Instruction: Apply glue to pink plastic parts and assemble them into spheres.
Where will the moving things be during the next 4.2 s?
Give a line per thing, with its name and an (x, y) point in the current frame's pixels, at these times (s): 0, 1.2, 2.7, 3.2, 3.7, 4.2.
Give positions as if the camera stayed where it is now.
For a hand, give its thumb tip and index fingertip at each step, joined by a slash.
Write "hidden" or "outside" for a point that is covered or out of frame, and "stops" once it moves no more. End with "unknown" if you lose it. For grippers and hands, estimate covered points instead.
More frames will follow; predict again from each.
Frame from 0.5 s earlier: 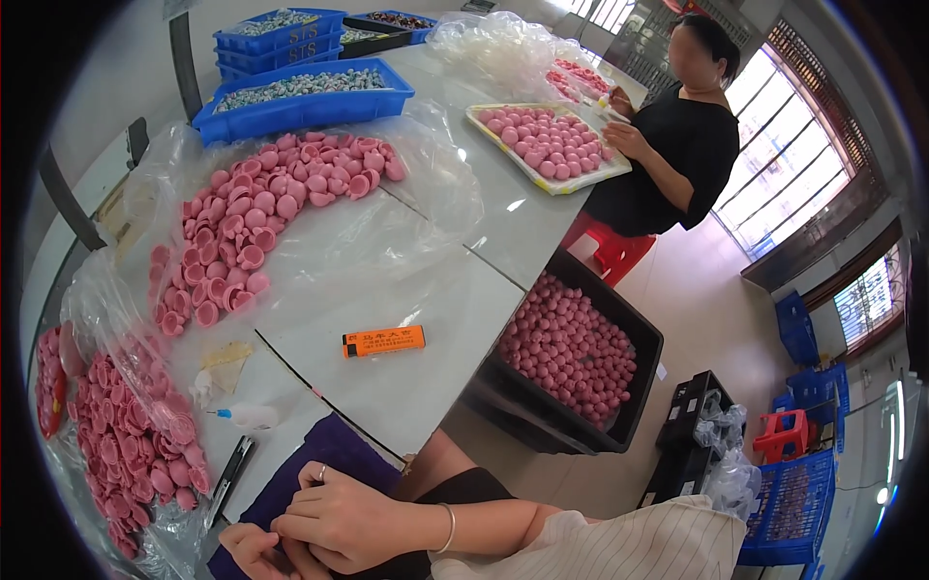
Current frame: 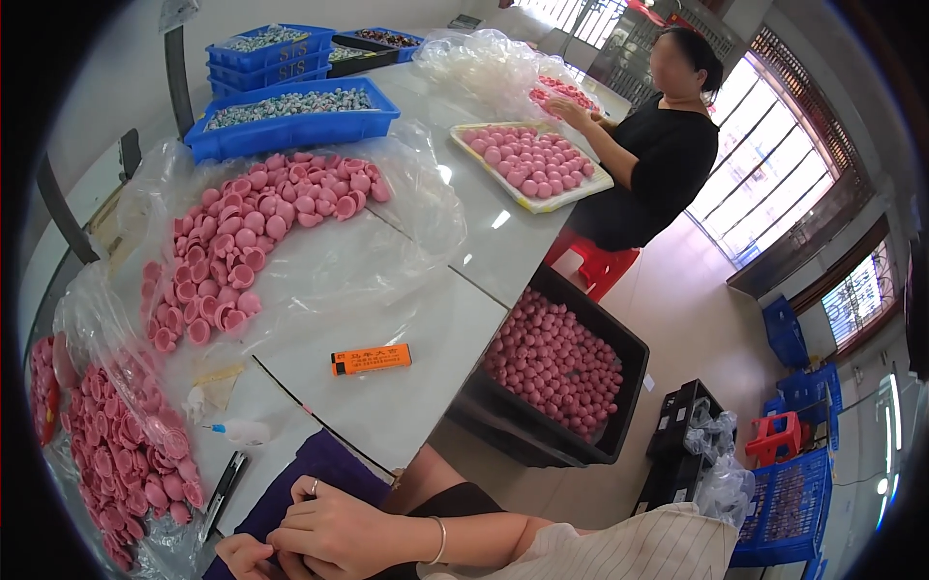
left hand: (278, 546)/(266, 552) (280, 547)/(269, 555) (307, 540)/(292, 562) (312, 538)/(289, 567) (312, 541)/(283, 565) (316, 540)/(289, 572)
right hand: (301, 551)/(293, 548) (301, 554)/(296, 552) (326, 535)/(298, 536) stops

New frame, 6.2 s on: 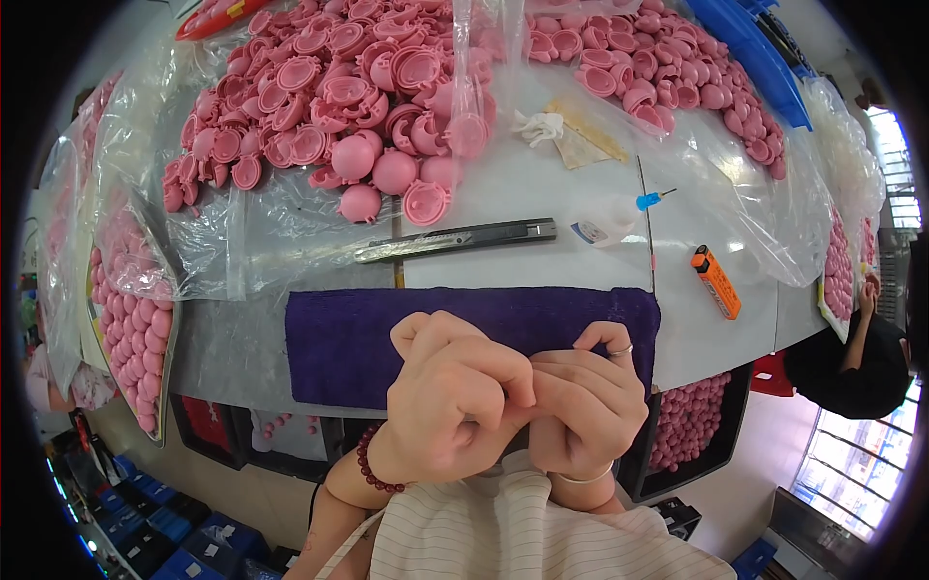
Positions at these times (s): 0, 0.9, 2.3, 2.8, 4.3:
left hand: (531, 392)/(491, 412) (527, 399)/(495, 417) (538, 401)/(492, 416) (536, 407)/(491, 419) (501, 411)/(493, 411)
right hand: (542, 381)/(525, 378) (542, 379)/(526, 378) (542, 381)/(526, 382) (541, 382)/(526, 381) (527, 400)/(519, 397)

